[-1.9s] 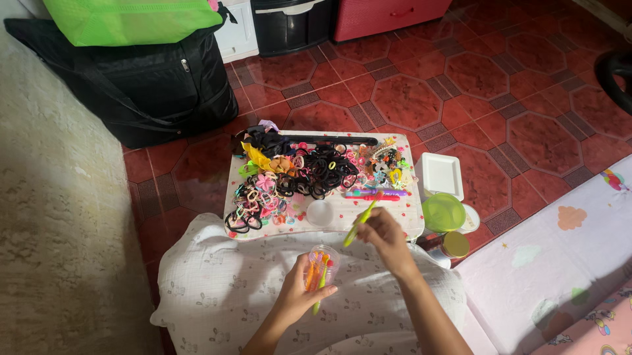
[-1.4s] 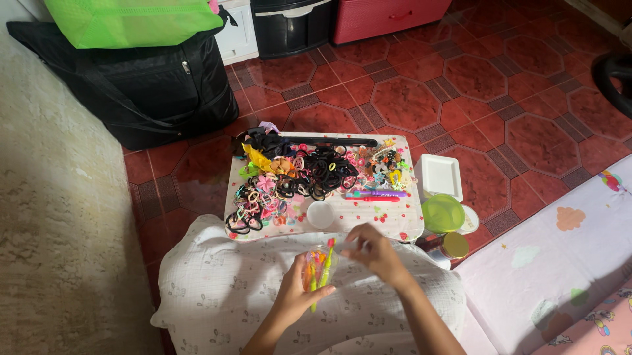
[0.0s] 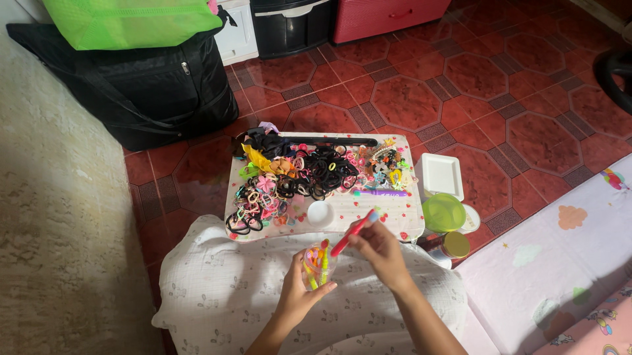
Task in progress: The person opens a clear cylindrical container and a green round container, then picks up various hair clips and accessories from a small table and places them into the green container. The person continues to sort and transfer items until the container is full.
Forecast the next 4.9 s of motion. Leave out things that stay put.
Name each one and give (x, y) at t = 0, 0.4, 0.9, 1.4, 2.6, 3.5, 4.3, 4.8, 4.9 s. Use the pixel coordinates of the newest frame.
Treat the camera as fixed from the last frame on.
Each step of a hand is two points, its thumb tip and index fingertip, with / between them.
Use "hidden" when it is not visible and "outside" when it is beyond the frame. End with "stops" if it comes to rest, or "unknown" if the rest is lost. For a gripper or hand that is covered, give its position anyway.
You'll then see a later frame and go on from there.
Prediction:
clear cylindrical container: (317, 266) (318, 266) (316, 266) (315, 267) (313, 268) (314, 275) (317, 326) (325, 322) (327, 315)
white round lid: (320, 213) (320, 213) (320, 213) (320, 213) (320, 213) (329, 244) (326, 285) (336, 283) (338, 275)
lime green toothbrush: (324, 261) (323, 257) (322, 256) (321, 256) (319, 254) hidden (320, 325) (326, 322) (325, 318)
red toothbrush: (354, 233) (319, 274) (317, 275) (316, 276) (316, 279) (317, 291) (307, 317) (311, 321) (312, 318)
purple toothbrush: (386, 192) (386, 192) (386, 192) (375, 196) (314, 277) (316, 275) (319, 282) (322, 287) (323, 288)
left hand: (334, 284)/(314, 250) (332, 284)/(312, 250) (331, 284)/(312, 250) (330, 285)/(311, 251) (329, 285)/(310, 253) (328, 284)/(311, 256) (302, 298)/(339, 305) (315, 297)/(345, 293) (330, 292)/(339, 277)
right hand: (354, 240)/(354, 232) (338, 258)/(341, 246) (383, 207)/(383, 196) (386, 204)/(385, 198) (325, 231)/(337, 205) (331, 253)/(335, 242) (332, 293)/(310, 280) (338, 295)/(314, 279) (334, 280)/(317, 268)

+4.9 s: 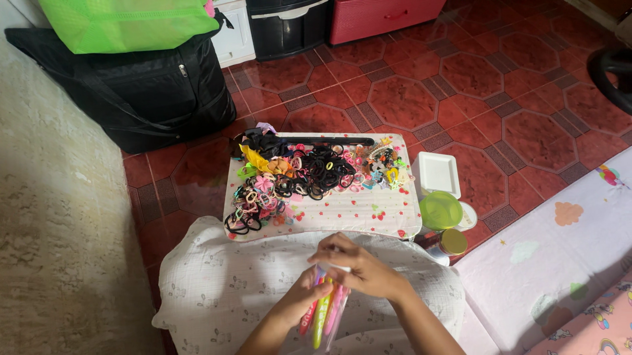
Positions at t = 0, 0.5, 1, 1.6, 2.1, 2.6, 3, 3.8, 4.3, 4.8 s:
clear cylindrical container: (324, 309) (332, 279) (339, 272) (371, 250) (493, 174) (442, 178) (452, 182) (500, 210) stops
white round lid: (334, 268) (345, 256) (357, 244) (395, 221) (512, 168) (454, 166) (464, 171) (515, 203) stops
purple toothbrush: (317, 278) (330, 281) (343, 284) (375, 260) hidden hidden hidden hidden hidden hidden
green round container: (439, 211) (439, 211) (439, 211) (439, 211) (439, 211) (439, 211) (439, 211) (439, 211) (469, 192) (437, 206)
green round lid: (440, 209) (440, 209) (440, 209) (440, 209) (440, 209) (440, 209) (440, 209) (440, 209) (466, 192) (431, 215)
left hand: (327, 285)/(336, 272) (344, 282)/(328, 250) (333, 307)/(346, 268) (378, 286)/(362, 233) (348, 297)/(340, 262) (325, 312)/(317, 284) (329, 301)/(322, 275) (361, 294)/(359, 274) (366, 301)/(363, 280) (362, 266)/(355, 235)
right hand: (330, 274)/(313, 263) (327, 248)/(334, 244) (352, 244)/(348, 237) (385, 237)/(382, 207) (493, 174)/(522, 162) (441, 172)/(460, 158) (450, 182)/(475, 168) (444, 235)/(466, 220) (427, 213)/(461, 188) (392, 251)/(414, 210)

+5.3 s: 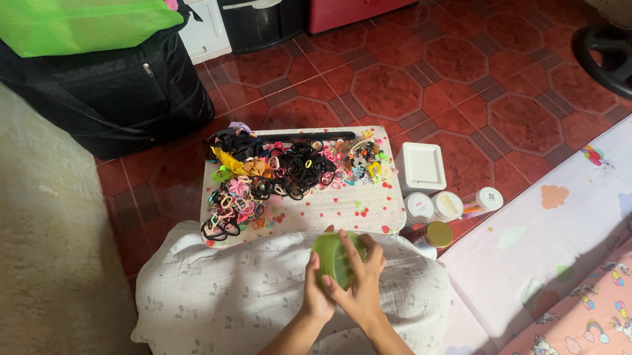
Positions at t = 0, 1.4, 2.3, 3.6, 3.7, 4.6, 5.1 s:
green round container: (338, 260) (318, 281) (366, 215) (369, 219) (368, 219) (366, 220) (362, 219)
green round lid: (345, 259) (304, 213) stops
white oval hair clip: hidden hidden (384, 170) (384, 169) (383, 169) (362, 224) (352, 222)
left hand: (312, 256)/(330, 232) (279, 266)/(334, 259) (330, 219)/(370, 217) (329, 218)/(366, 219) (328, 218)/(364, 218) stops
right hand: (321, 281)/(343, 235) (300, 246)/(307, 216) (387, 174)/(390, 171) (384, 174)/(386, 165) (382, 173)/(384, 164) (377, 235)/(369, 225) (368, 234)/(359, 226)

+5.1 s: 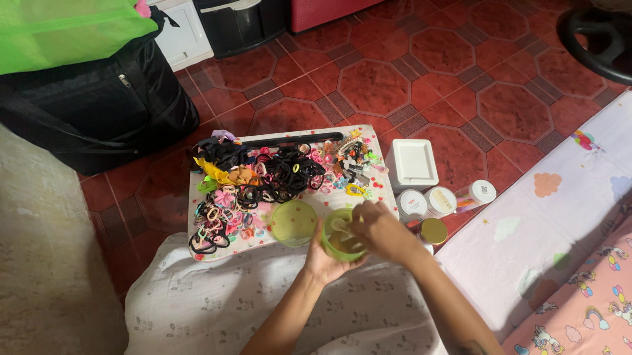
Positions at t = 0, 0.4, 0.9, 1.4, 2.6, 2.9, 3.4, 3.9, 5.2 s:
pearl claw clip: (348, 147) (343, 145) (337, 146) (346, 222) (347, 232) (345, 231) stops
amber hair clip: hidden hidden hidden hidden (340, 160) (343, 160) (339, 237) (341, 242) (335, 246)
right hand: (359, 238)/(350, 230) (349, 147)/(337, 143) (343, 148)/(333, 146) (342, 226)/(342, 219) (344, 173)/(332, 169) (346, 177)/(342, 173) (337, 240)/(340, 236) (359, 233)/(357, 232) (370, 155)/(371, 150)

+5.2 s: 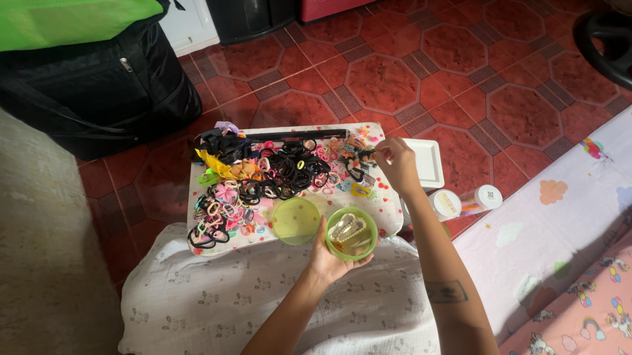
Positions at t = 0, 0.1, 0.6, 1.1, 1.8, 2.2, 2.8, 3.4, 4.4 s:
dark beaded hair clip: (365, 156) (365, 156) (365, 156) (365, 156) (363, 155) (365, 189) (340, 235) (344, 239) (344, 240)
yellow hair clip: (360, 190) (360, 190) (360, 190) (360, 190) (360, 190) (360, 190) (360, 190) (360, 190) (347, 216)
right hand: (378, 154)/(379, 149) (378, 155)/(375, 149) (357, 228)/(354, 224) (369, 165)/(372, 157) (373, 148)/(375, 148) (372, 190)/(373, 182) (352, 250)/(351, 246) (364, 197)/(365, 186) (361, 223)/(361, 215)

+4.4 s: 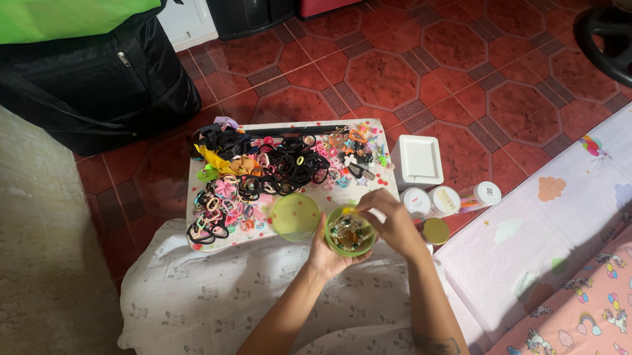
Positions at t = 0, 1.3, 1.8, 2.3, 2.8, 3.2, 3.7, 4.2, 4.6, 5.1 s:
black snap hair clip: (355, 171) (355, 171) (355, 171) (359, 172) (349, 225) (345, 226) (345, 226) (348, 228) (348, 227) hidden
teal snap hair clip: hidden hidden hidden hidden hidden (356, 180) (349, 182) (349, 182) (351, 187) (352, 226)
right hand: (363, 218)/(362, 209) (365, 228)/(355, 219) (361, 177)/(367, 169) (365, 178)/(369, 173) (357, 233)/(358, 226) (346, 185)/(347, 176) (355, 188)/(358, 183) (353, 193)/(362, 181) (352, 199)/(360, 184) (362, 238)/(359, 219)

